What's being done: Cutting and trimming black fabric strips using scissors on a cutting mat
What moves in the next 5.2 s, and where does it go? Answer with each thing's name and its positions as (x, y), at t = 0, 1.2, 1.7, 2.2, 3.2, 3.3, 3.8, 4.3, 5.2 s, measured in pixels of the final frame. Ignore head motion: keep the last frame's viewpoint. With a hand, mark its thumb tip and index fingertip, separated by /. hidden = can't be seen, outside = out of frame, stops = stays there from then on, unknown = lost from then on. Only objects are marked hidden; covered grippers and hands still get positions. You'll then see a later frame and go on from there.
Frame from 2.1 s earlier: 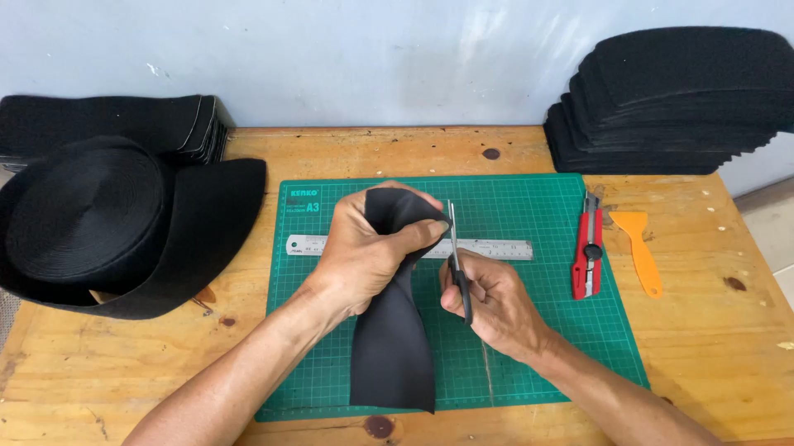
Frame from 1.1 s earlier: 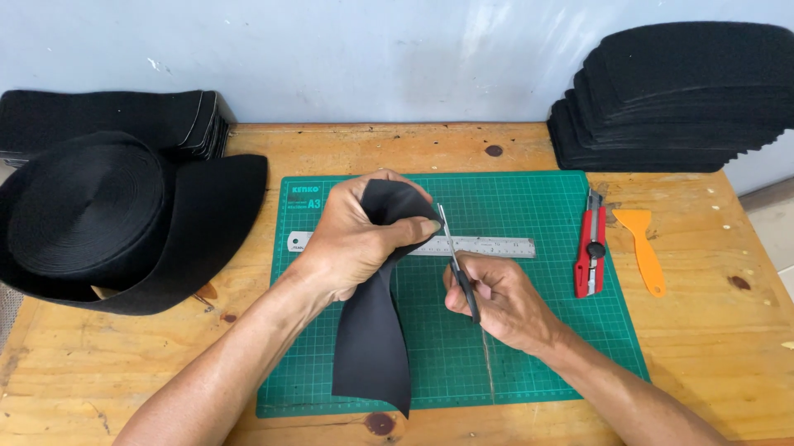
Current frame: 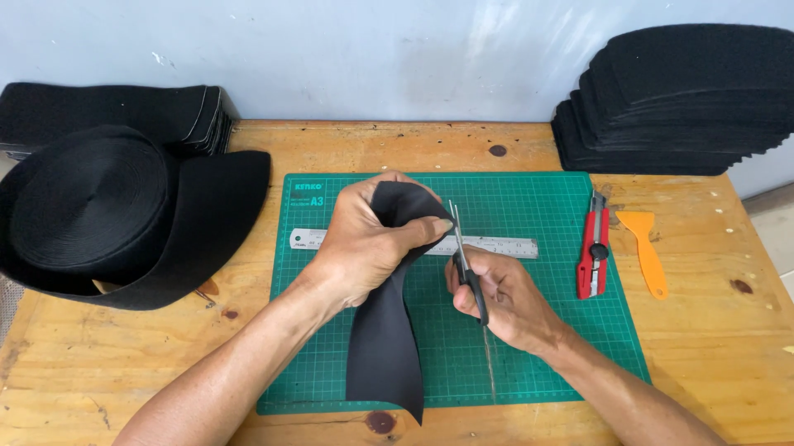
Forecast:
black fabric strip: (385, 301) (387, 302) (388, 302) (383, 300) (370, 297) (370, 297) (368, 297) (360, 295) (378, 292)
black-handled scissors: (464, 263) (461, 259) (460, 259) (460, 262) (461, 267) (461, 267) (457, 265) (458, 266) (494, 250)
left hand: (442, 223)/(442, 200) (441, 222)/(441, 197) (441, 219)/(441, 196) (439, 221)/(440, 200) (436, 223)/(438, 199) (435, 224)/(437, 201) (431, 224)/(434, 201) (427, 227)/(431, 203) (435, 216)/(430, 186)
right hand: (445, 288)/(450, 301) (440, 284)/(449, 299) (440, 286)/(454, 300) (436, 296)/(455, 310) (442, 296)/(458, 315) (441, 299)/(459, 315) (442, 297)/(467, 315) (440, 295)/(474, 314) (485, 281)/(489, 293)

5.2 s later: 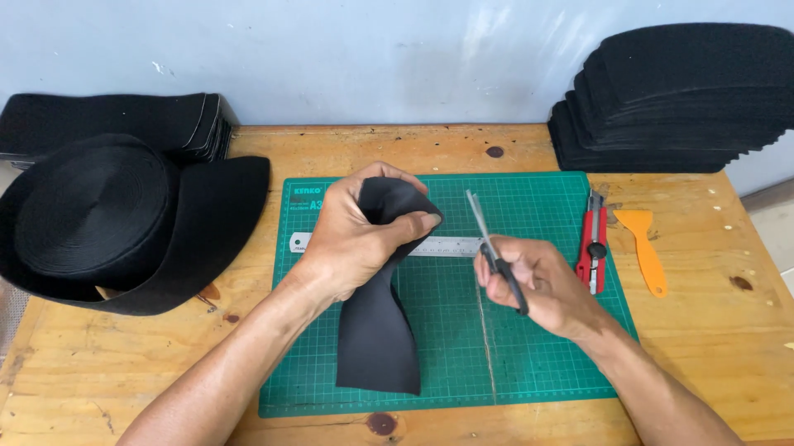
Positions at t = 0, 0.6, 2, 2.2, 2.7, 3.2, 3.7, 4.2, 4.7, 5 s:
black fabric strip: (376, 294) (369, 299) (406, 294) (408, 295) (421, 326) (434, 310) (432, 323) (393, 298) (391, 328) (406, 252)
black-handled scissors: (490, 250) (466, 269) (514, 222) (497, 230) (529, 207) (599, 180) (555, 192) (498, 222) (490, 230) (507, 224)
left hand: (431, 217)/(426, 188) (434, 230)/(426, 205) (435, 206)/(425, 197) (436, 208)/(429, 199) (463, 262)/(460, 246) (457, 228)/(450, 221) (461, 237)/(453, 240) (432, 229)/(432, 233) (458, 292)/(444, 276) (438, 260)/(434, 252)
right hand: (482, 281)/(486, 293) (448, 297)/(477, 313) (504, 237)/(487, 262) (480, 252)/(477, 266) (496, 239)/(522, 206) (560, 191)/(568, 182) (522, 214)/(530, 194) (478, 254)/(499, 224) (470, 267)/(491, 233) (482, 260)/(506, 227)

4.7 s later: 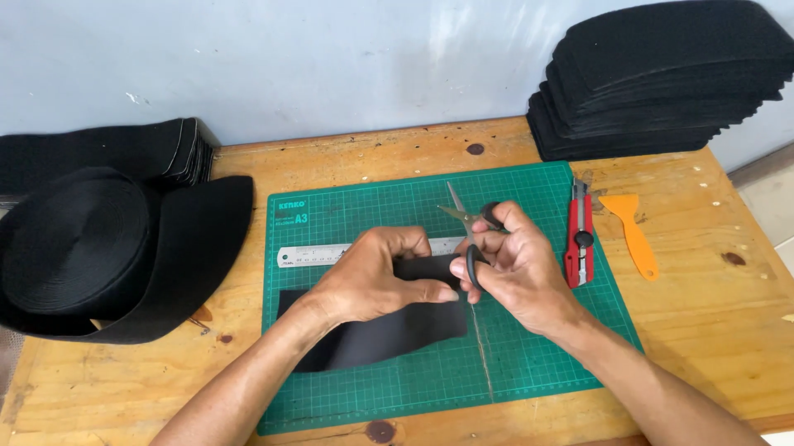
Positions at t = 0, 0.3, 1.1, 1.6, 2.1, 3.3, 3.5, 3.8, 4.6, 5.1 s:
black fabric strip: (378, 334) (387, 258) (364, 298) (375, 297) (377, 302) (402, 312) (403, 311) (402, 313) (383, 305) (369, 304)
black-handled scissors: (470, 228) (485, 221) (467, 236) (450, 255) (449, 258) (449, 264) stops
left hand: (442, 293)/(428, 279) (419, 263)/(414, 256) (404, 210)/(409, 198) (408, 213)/(404, 199) (410, 215)/(403, 201) (423, 227)/(418, 217) (424, 227)/(419, 217) (424, 227)/(419, 218) (423, 226)/(417, 213) (417, 229)/(413, 211)
right hand: (453, 267)/(472, 231) (463, 259)/(486, 224) (447, 254)/(460, 277) (438, 278)/(459, 298) (434, 285)/(459, 300) (428, 288)/(443, 303) (426, 287)/(439, 304) (430, 289)/(442, 303) (420, 296)/(441, 311) (424, 296)/(443, 311)

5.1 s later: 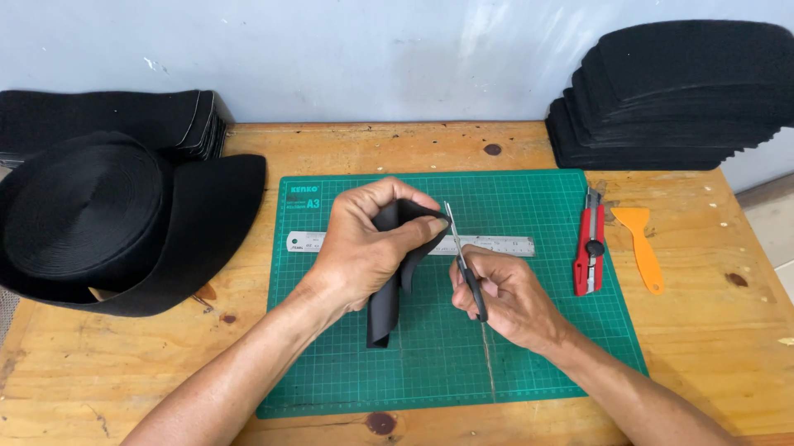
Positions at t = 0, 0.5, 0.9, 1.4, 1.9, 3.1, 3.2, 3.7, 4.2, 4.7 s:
black fabric strip: (386, 295) (377, 293) (378, 295) (375, 296) (371, 295) (364, 296) (365, 296) (362, 295) stops
left hand: (440, 223)/(437, 205) (434, 229)/(423, 199) (435, 232)/(424, 205) (431, 232)/(423, 205) (429, 233)/(426, 207) (424, 239)/(424, 211) (424, 239)/(424, 211) (425, 237)/(422, 207) stops
right hand: (440, 292)/(456, 308) (443, 294)/(461, 311) (444, 293)/(457, 304) (440, 296)/(459, 311) (443, 298)/(462, 313) (442, 306)/(466, 318) (443, 304)/(466, 318) (451, 299)/(477, 313) (450, 296)/(483, 308) (452, 298)/(484, 312)

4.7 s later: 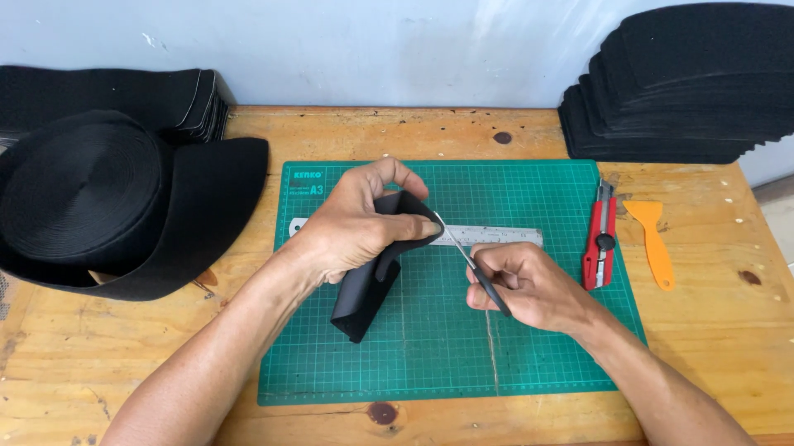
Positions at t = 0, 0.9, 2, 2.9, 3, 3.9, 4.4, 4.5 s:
black-handled scissors: (473, 265) (473, 265) (468, 270) (476, 270) (473, 272) (470, 271) (500, 229) (501, 229)
left hand: (427, 229)/(424, 197) (428, 236)/(427, 203) (440, 252)/(444, 220) (436, 245)/(436, 216) (436, 245)/(438, 215) (443, 257)/(447, 229) (434, 210)/(424, 177) (426, 200)/(414, 167)
right hand: (459, 290)/(491, 305) (459, 296)/(497, 306) (456, 300)/(491, 305) (465, 301)/(498, 300) (464, 304)/(498, 303) (460, 305)/(495, 304) (488, 248)/(499, 275) (490, 246)/(496, 273)

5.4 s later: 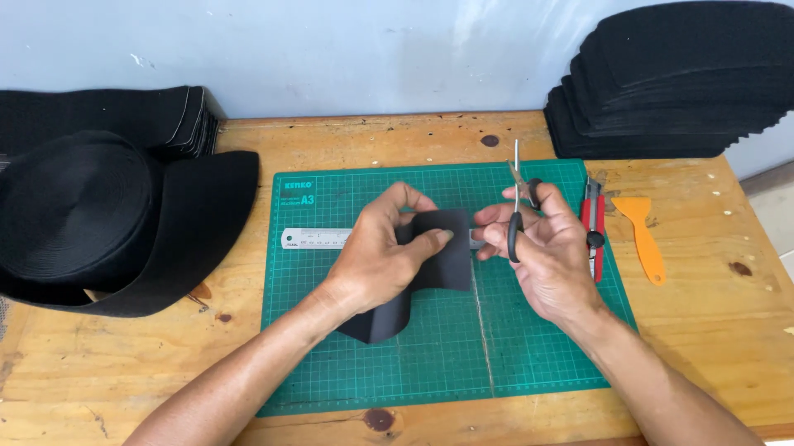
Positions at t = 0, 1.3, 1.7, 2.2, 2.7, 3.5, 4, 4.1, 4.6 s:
black fabric strip: (399, 300) (421, 198) (398, 216) (402, 335) (400, 335) (397, 286) stops
black-handled scissors: (519, 192) (567, 161) (487, 239) (499, 209) (495, 210) (469, 244) (463, 249) stops
left hand: (444, 237)/(439, 219) (351, 161)/(339, 151) (336, 137)/(322, 136) (442, 251)/(428, 210) (460, 260)/(449, 238) (417, 203)/(393, 198) (422, 209)/(402, 201) stops
right hand: (485, 231)/(506, 194) (535, 190)/(562, 170) (480, 280)/(481, 237) (471, 249)/(495, 211) (469, 242)/(491, 218) (455, 267)/(474, 285) (450, 272)/(475, 290) stops

